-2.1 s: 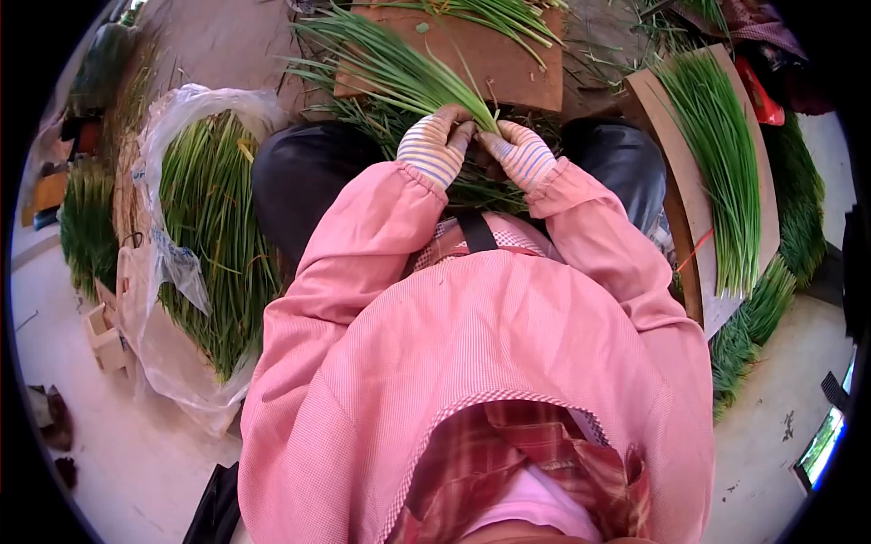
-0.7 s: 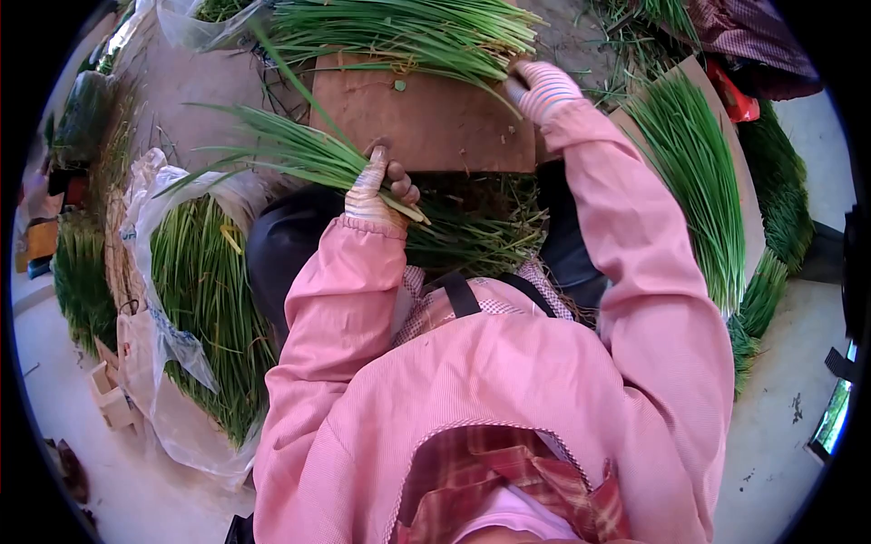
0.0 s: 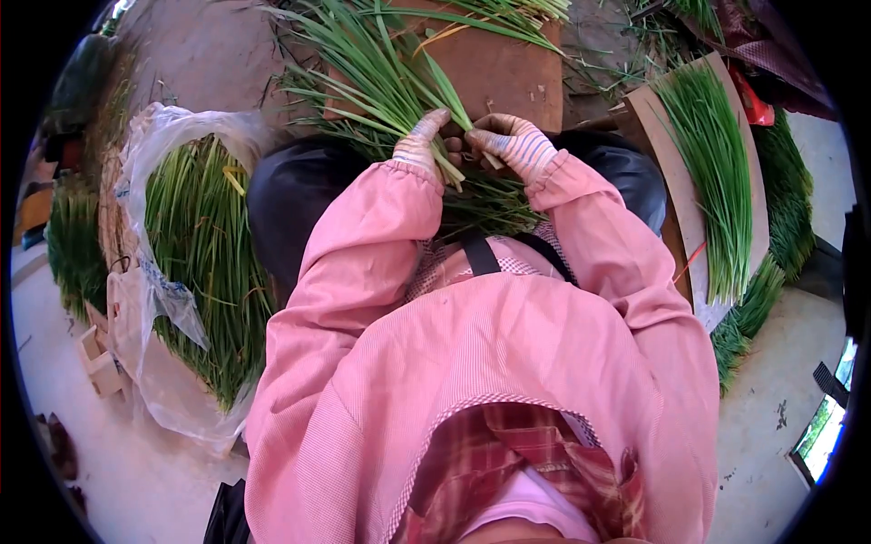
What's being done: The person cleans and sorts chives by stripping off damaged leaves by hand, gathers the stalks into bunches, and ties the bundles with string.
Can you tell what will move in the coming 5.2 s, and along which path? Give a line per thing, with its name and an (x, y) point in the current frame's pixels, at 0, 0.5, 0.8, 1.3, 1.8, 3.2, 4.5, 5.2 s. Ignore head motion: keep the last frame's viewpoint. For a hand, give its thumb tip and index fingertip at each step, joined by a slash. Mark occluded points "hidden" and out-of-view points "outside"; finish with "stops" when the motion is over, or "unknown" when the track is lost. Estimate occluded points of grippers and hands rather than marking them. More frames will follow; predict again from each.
bunch of cleaned chives: (381, 92) (366, 97) (351, 112) (351, 129) (102, 133) (273, 70) (321, 80) (369, 127)
single chive stalk: (442, 88) (421, 86) hidden hidden hidden hidden hidden hidden
single chive stalk: hidden hidden hidden hidden hidden hidden outside (425, 78)
left hand: (444, 112)/(446, 118) (438, 113)/(438, 114) (408, 108)/(410, 107) (403, 175)/(405, 144) (138, 102)/(143, 64) (349, 64)/(324, 43) (403, 84)/(388, 68) (448, 143)/(448, 138)
right hand: (470, 137)/(470, 136) (462, 135)/(466, 135) (507, 135)/(524, 125) (393, 34)/(399, 13) (466, 4)/outside (489, 144)/(475, 125) (644, 35)/(638, 28) (465, 164)/(460, 171)

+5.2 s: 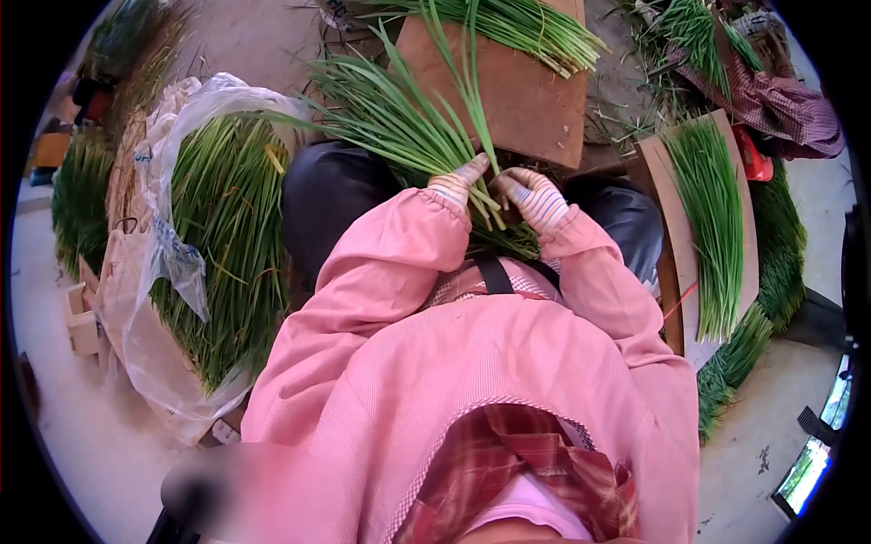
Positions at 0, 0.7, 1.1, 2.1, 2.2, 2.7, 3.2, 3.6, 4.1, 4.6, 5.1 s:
bunch of cleaned chives: (415, 136) (430, 109) (449, 100) (439, 117) (428, 117) (319, 49) (435, 96) (315, 46) (384, 61) (403, 54) (362, 64)
small chive bundle with yellow strand: hidden hidden hidden hidden hidden hidden hidden (488, 5) (468, 36) (478, 52) (487, 52)
left hand: (483, 163)/(483, 159) (497, 176)/(492, 166) (487, 169)/(484, 159) (508, 172)/(504, 157) (496, 160)/(492, 153) (413, 58)/(402, 63) (497, 132)/(492, 129) (417, 55)/(409, 52) (447, 68)/(438, 71) (427, 53)/(434, 50) (414, 57)/(417, 56)
right hand: (497, 183)/(491, 189) (465, 112)/(459, 92) (546, 12)/(539, 11) (520, 145)/(517, 143) (540, 141)/(536, 141) (546, 190)/(544, 187) (496, 166)/(489, 159) (551, 68)/(561, 55) (534, 113)/(534, 82) (535, 89)/(542, 81) (591, 76)/(584, 82)

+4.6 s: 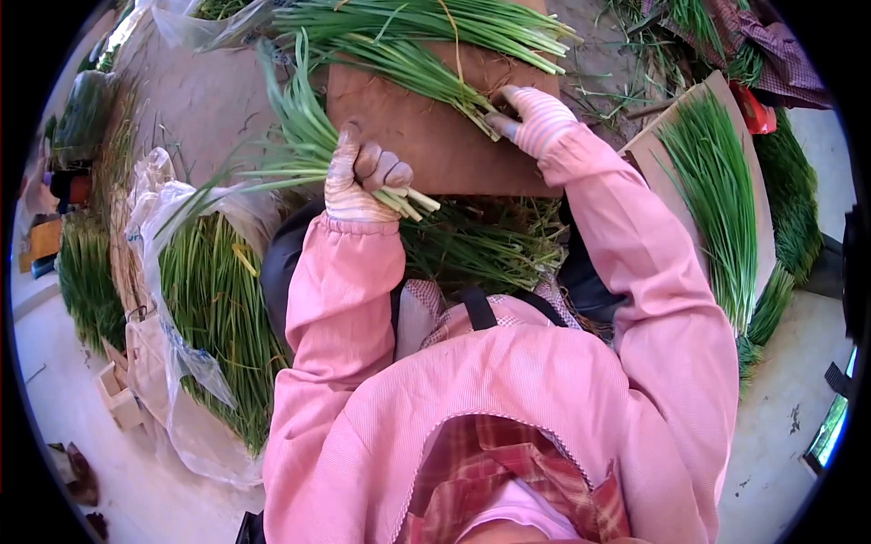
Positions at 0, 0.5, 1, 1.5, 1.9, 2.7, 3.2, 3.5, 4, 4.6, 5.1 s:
bunch of cleaned chives: (316, 147) (278, 168) (355, 241) (423, 208) (386, 193) (391, 211) (382, 199) (378, 203) (341, 191) (223, 194) (247, 212)
small chive bundle with yellow strand: (422, 75) (436, 65) (436, 65) (436, 65) (436, 65) (436, 65) (436, 65) (436, 65) (436, 65) (425, 62) (459, 73)
single chive stalk: hidden (501, 61) (503, 172) (489, 218) hidden hidden hidden hidden hidden hidden hidden
left hand: (343, 132)/(350, 128) (330, 144)/(335, 135) (437, 239)/(430, 243) (490, 239)/(479, 248) (474, 219)/(459, 228) (456, 236)/(445, 248) (445, 241)/(445, 251) (454, 246)/(439, 234) (401, 210)/(406, 201) (319, 192)/(336, 171) (302, 199)/(299, 183)
right hand: (493, 116)/(502, 100) (558, 88)/(552, 94) (544, 237)/(523, 237) (503, 279)/(496, 271) (490, 230)/(489, 213) (470, 278)/(471, 270) (460, 247)/(456, 248) (470, 224)/(471, 218) (425, 233)/(421, 226) (500, 112)/(513, 86) (538, 117)/(535, 115)

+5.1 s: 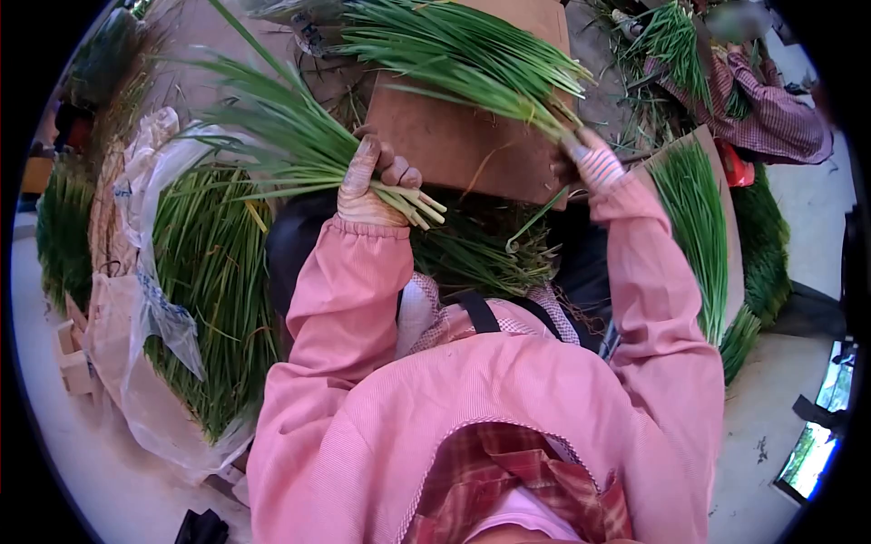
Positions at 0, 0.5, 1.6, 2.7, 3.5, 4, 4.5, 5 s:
bunch of cleaned chives: (306, 143) (299, 148) (328, 146) (390, 120) (417, 126) (397, 133) (317, 135) (375, 120)
small chive bundle with yellow strand: (490, 92) (509, 87) (449, 128) (506, 121) (467, 159) (466, 123) (470, 125) (445, 138)
left hand: (364, 145)/(367, 130) (357, 138)/(357, 122) (373, 134)/(375, 135) (441, 145)/(440, 141) (461, 162)/(461, 168) (454, 154)/(446, 162) (370, 119)/(365, 135) (417, 138)/(418, 144)
right hand: (559, 135)/(555, 134) (586, 114)/(587, 126) (519, 175)/(524, 160) (558, 180)/(547, 187) (499, 231)/(481, 214) (487, 152)/(480, 147) (505, 173)/(500, 174) (473, 207)/(481, 180)

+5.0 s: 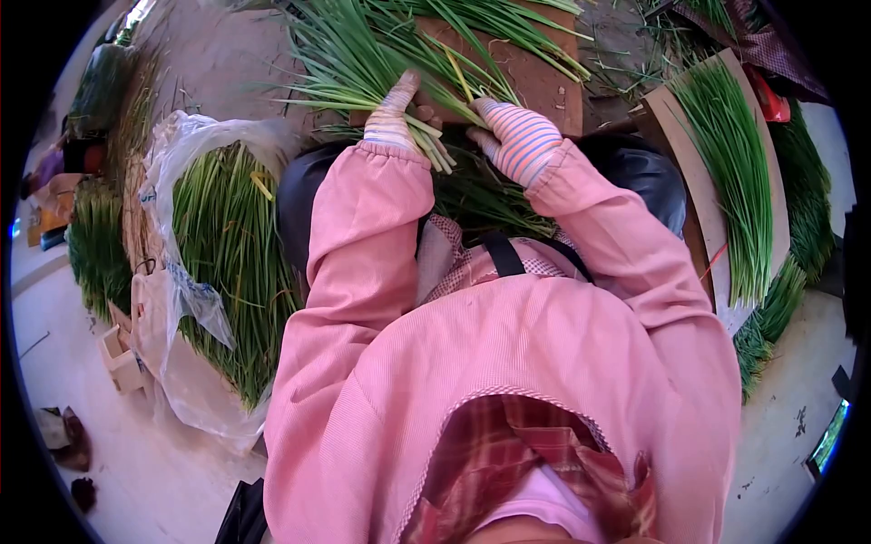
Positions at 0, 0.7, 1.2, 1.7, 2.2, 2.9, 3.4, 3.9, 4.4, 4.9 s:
bunch of cleaned chives: (357, 71) (393, 98) (361, 100) (319, 119) (387, 104) (322, 114) (339, 79) (333, 84) (395, 96) (417, 100)
single chive stalk: hidden hidden (498, 72) (567, 34) (524, 49) hidden hidden hidden hidden hidden
single chive stalk: hidden hidden hidden hidden hidden hidden (525, 35) (553, 2) (482, 104) (473, 114)
left hand: (404, 80)/(407, 86) (456, 138)/(444, 113) (423, 107)/(398, 94) (342, 110)/(348, 113) (435, 126)/(463, 112) (372, 122)/(366, 103) (408, 95)/(408, 108) (414, 99)/(411, 114) (465, 121)/(458, 131) (470, 133)/(474, 141)
right hand: (472, 140)/(477, 110) (474, 180)/(472, 177) (544, 115)/(551, 93) (642, 64)/(634, 69) (571, 122)/(577, 108) (479, 199)/(470, 182) (575, 59)/(577, 51) (622, 26)/(613, 33) (525, 186)/(516, 165) (487, 149)/(483, 149)

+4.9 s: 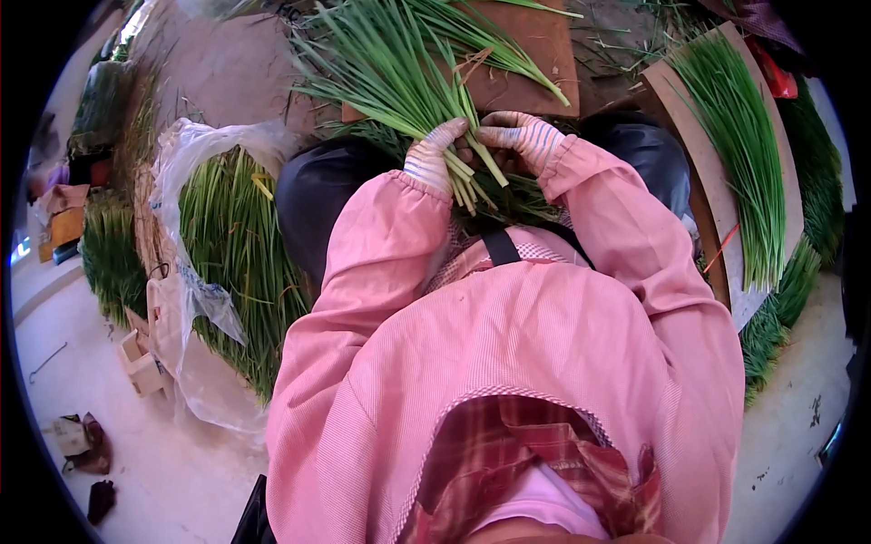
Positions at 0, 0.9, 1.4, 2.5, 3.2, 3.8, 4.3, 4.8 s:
bunch of cleaned chives: (401, 92) (323, 117) (356, 112) (227, 57) (395, 93) (338, 97) (328, 98) (321, 106)
single leafy chive stalk: (517, 61) (517, 61) (517, 61) (517, 61) (517, 61) (517, 61) outside outside
left hand: (458, 121)/(463, 129) (395, 122)/(394, 128) (415, 123)/(420, 129) (297, 22)/(310, 9) (465, 121)/(455, 119) (407, 107)/(405, 97) (383, 103)/(385, 102) (382, 109)/(379, 91)
right hand: (475, 136)/(473, 136) (493, 148)/(504, 136) (465, 177)/(464, 169) (525, 102)/(529, 80) (496, 178)/(488, 163) (532, 152)/(542, 143) (566, 21)/(569, 4) unknown

